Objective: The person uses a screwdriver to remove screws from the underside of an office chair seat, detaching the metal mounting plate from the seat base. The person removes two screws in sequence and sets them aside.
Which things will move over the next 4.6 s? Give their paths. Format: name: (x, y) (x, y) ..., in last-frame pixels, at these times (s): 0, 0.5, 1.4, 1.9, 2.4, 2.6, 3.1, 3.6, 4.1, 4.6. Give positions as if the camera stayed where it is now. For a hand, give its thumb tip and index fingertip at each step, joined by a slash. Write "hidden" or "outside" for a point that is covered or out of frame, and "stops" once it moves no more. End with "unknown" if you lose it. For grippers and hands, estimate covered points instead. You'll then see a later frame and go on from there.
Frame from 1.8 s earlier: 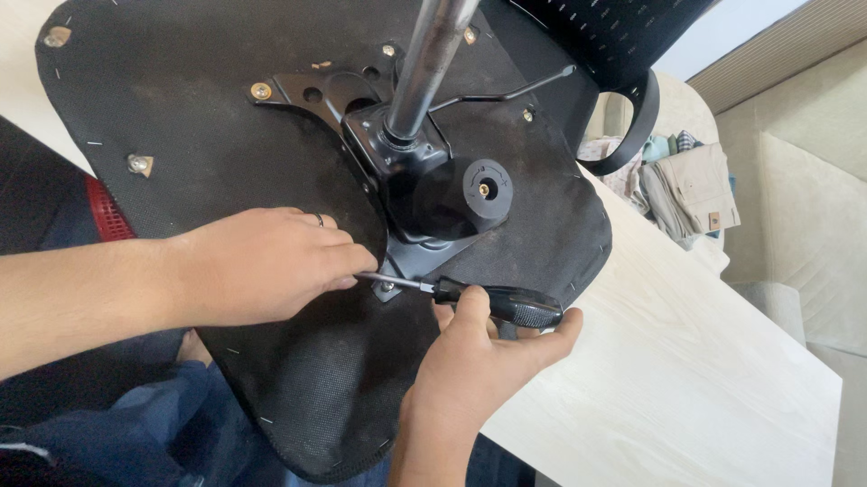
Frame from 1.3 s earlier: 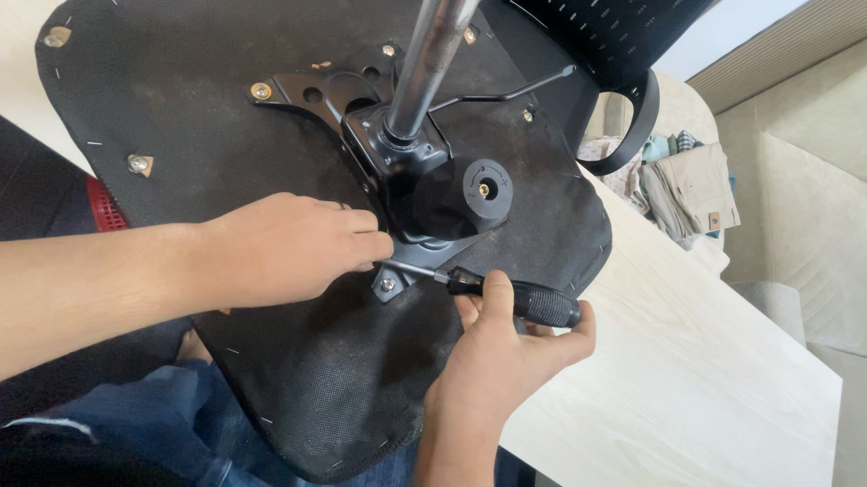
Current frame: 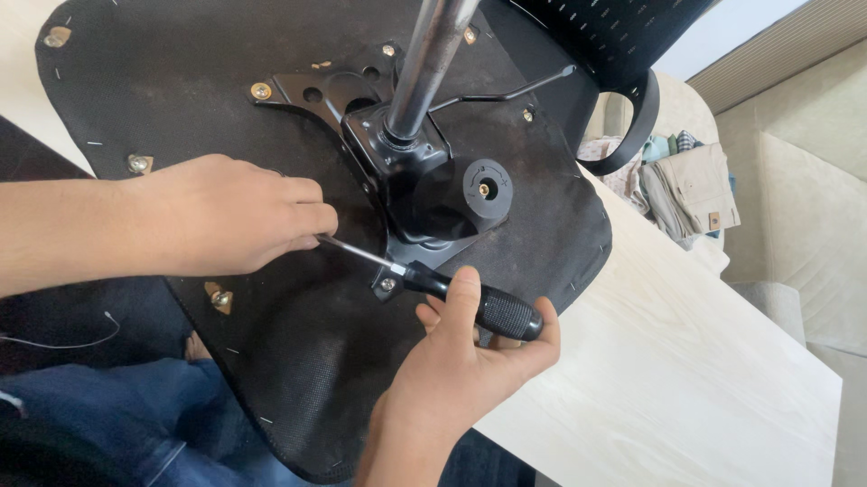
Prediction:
black-handled screwdriver: (436, 285) (514, 303) (498, 307) (496, 313) (488, 306) (482, 298) (456, 309) (462, 281) (451, 291) (447, 292)
left hand: (309, 253)/(320, 229) (373, 249)/(391, 233) (378, 297)/(387, 286) (387, 295)/(389, 283) (368, 287)/(393, 279) (363, 288)/(386, 281) (377, 287)/(383, 285) (377, 290)/(395, 274) (389, 290)/(397, 279) (388, 292)/(398, 280)
right hand: (470, 277)/(533, 301) (567, 304)/(630, 334) (474, 293)/(599, 274) (470, 292)/(593, 280) (466, 290)/(525, 264) (446, 272)/(532, 235) (423, 256)/(485, 240) (421, 271)/(490, 217) (434, 295)/(478, 234) (428, 297)/(467, 236)

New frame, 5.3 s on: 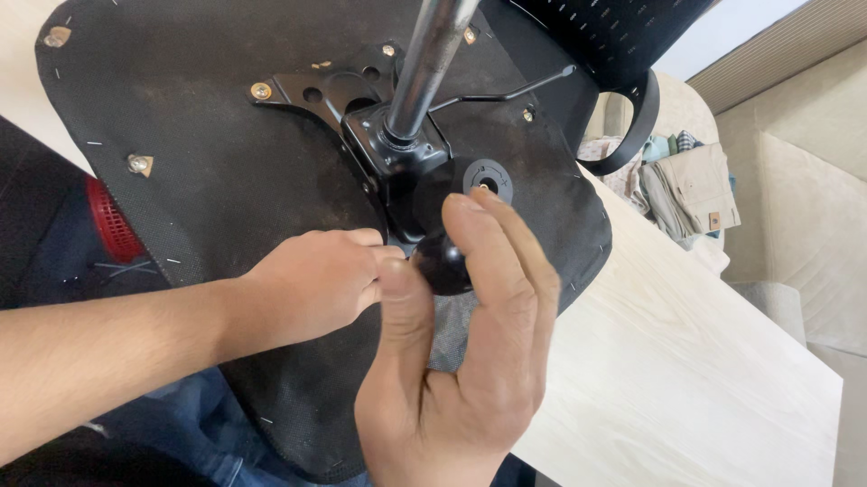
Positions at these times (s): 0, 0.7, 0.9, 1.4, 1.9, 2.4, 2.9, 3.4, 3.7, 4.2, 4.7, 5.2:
black-handled screwdriver: (436, 266) (445, 272) (432, 268) (434, 263) (425, 274) (436, 252) (453, 258) (442, 257) (451, 256) (455, 265) (436, 286) (477, 288)
left hand: (388, 290)/(391, 275) (384, 295)/(388, 279) (387, 299)/(393, 280) (395, 295)/(398, 283) (386, 281)/(379, 283) (395, 291)/(379, 279) (396, 294)/(391, 290) (389, 286)/(409, 279) (418, 283)/(449, 284) (418, 314)/(425, 293) (428, 315)/(453, 298) (427, 313)/(442, 299)
right hand: (400, 261)/(466, 210) (422, 266)/(459, 234) (448, 274)/(459, 238) (427, 274)/(453, 248) (381, 262)/(431, 225) (412, 257)/(453, 211) (455, 266)/(490, 214) (437, 263)/(459, 222) (437, 278)/(472, 224) (456, 252)/(489, 196) (459, 276)/(503, 274) (443, 288)/(497, 294)

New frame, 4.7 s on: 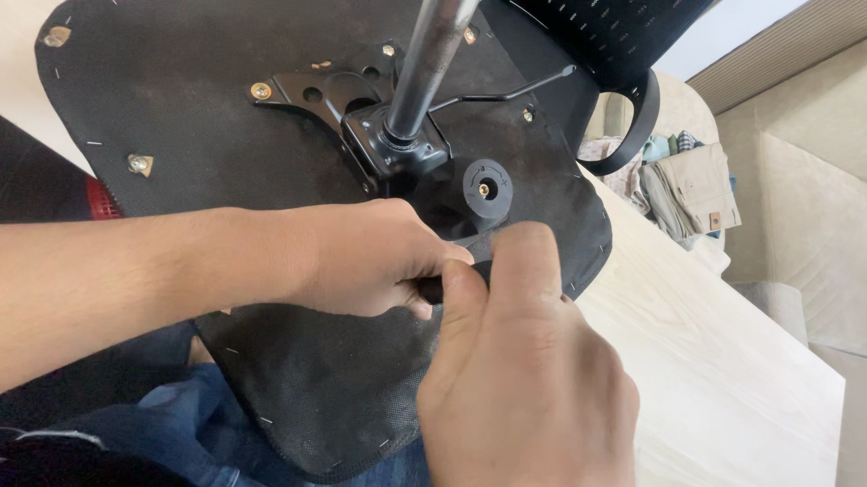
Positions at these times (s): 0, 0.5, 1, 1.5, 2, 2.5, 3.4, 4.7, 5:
black-handled screwdriver: (436, 287) (477, 289) (407, 298) (406, 304) (436, 298) (395, 277) (447, 268) (459, 276) (462, 279)
left hand: (428, 316)/(453, 299) (427, 313)/(442, 300) (366, 291)/(373, 295) (366, 281)/(399, 294) (391, 298)/(389, 291) (387, 286)/(405, 286) (406, 292)/(404, 292) (432, 308)/(443, 279) (432, 323)/(443, 280)
right hand: (459, 276)/(503, 275) (443, 288)/(497, 294) (417, 338)/(439, 295) (394, 324)/(436, 341) (403, 309)/(458, 255) (439, 328)/(413, 309) (424, 256)/(478, 215) (490, 302)/(520, 256) (500, 285)/(533, 253)

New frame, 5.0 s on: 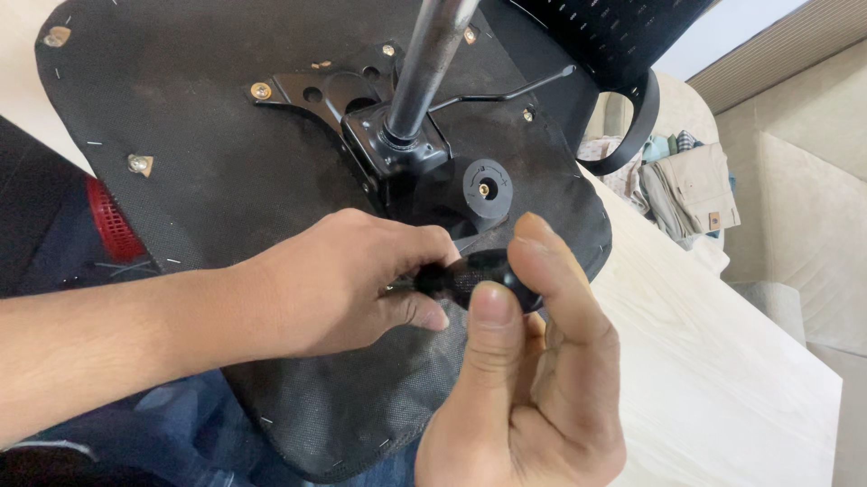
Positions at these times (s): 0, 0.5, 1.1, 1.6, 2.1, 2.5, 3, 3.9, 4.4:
black-handled screwdriver: (463, 280) (477, 279) (471, 284) (460, 277) (430, 268) (485, 237) (450, 240) (492, 230) (492, 234)
left hand: (433, 323)/(445, 280) (443, 306)/(459, 283) (439, 319)/(444, 274) (441, 323)/(434, 276) (442, 317)/(427, 267) (446, 297)/(476, 243) (442, 297)/(471, 234) (459, 297)/(479, 254) (446, 293)/(461, 261)
right hand: (502, 286)/(535, 255) (505, 273)/(563, 243) (499, 276)/(535, 255) (474, 276)/(514, 244) (459, 242)/(498, 198) (452, 219)/(495, 183) (487, 185)/(526, 165) (482, 227)/(529, 191) (474, 214)/(525, 182)

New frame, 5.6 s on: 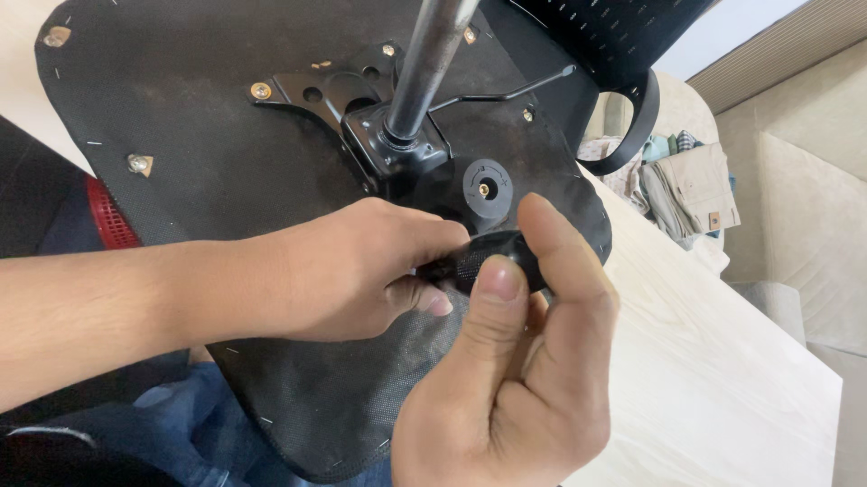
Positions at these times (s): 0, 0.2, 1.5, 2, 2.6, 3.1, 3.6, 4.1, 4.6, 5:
black-handled screwdriver: (470, 265) (462, 267) (480, 250) (487, 235) (468, 228) (463, 241) (461, 244) (449, 247) (435, 263) (474, 232)
left hand: (453, 314)/(454, 281) (451, 325)/(442, 261) (452, 299)/(480, 252) (468, 293)/(466, 245) (458, 288)/(458, 239) (442, 299)/(437, 264) (431, 305)/(434, 268) (473, 311)/(485, 248) (460, 318)/(479, 252) (446, 293)/(455, 244)
right hand: (511, 266)/(538, 222) (491, 262)/(521, 219) (525, 227)/(540, 182) (539, 199)/(562, 158) (515, 208)/(536, 161) (504, 210)/(551, 168) (501, 223)/(548, 181) (477, 214)/(535, 170) (466, 234)/(510, 190) (450, 207)/(488, 163)

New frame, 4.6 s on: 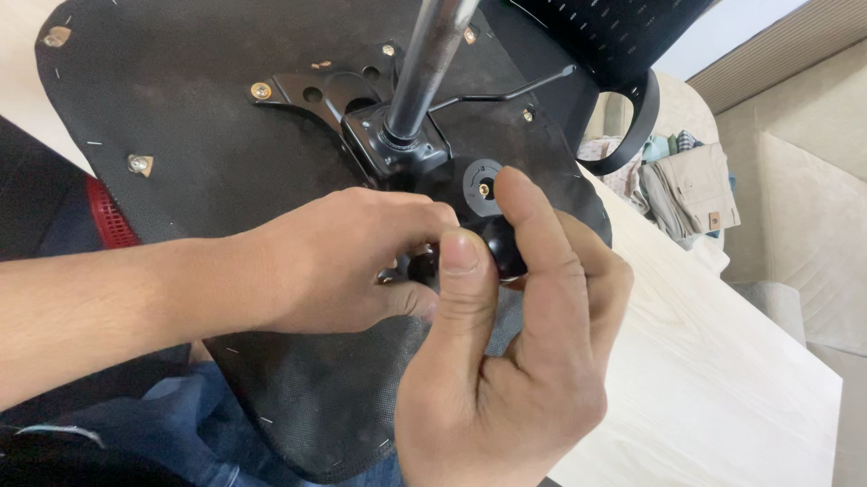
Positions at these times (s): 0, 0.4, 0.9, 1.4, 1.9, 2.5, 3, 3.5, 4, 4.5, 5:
black-handled screwdriver: (433, 262) (472, 231) (448, 245) (470, 240) (481, 237) (464, 246) (460, 250) (476, 252) (475, 246) (482, 245) (488, 251)
left hand: (458, 318)/(478, 251) (445, 292)/(454, 244) (442, 304)/(449, 244) (465, 306)/(457, 249) (470, 306)/(453, 249) (449, 309)/(438, 255) (453, 310)/(451, 260) (475, 312)/(476, 255) (472, 310)/(471, 275) (456, 299)/(456, 265) (462, 311)/(469, 265)
right hand: (464, 233)/(508, 190) (448, 207)/(485, 163) (483, 208)/(503, 177) (516, 211)/(531, 175) (532, 211)/(550, 174) (505, 218)/(521, 177) (502, 227)/(527, 192) (527, 235)/(555, 192) (523, 237)/(551, 189) (528, 243)/(556, 185) (541, 244)/(574, 198)

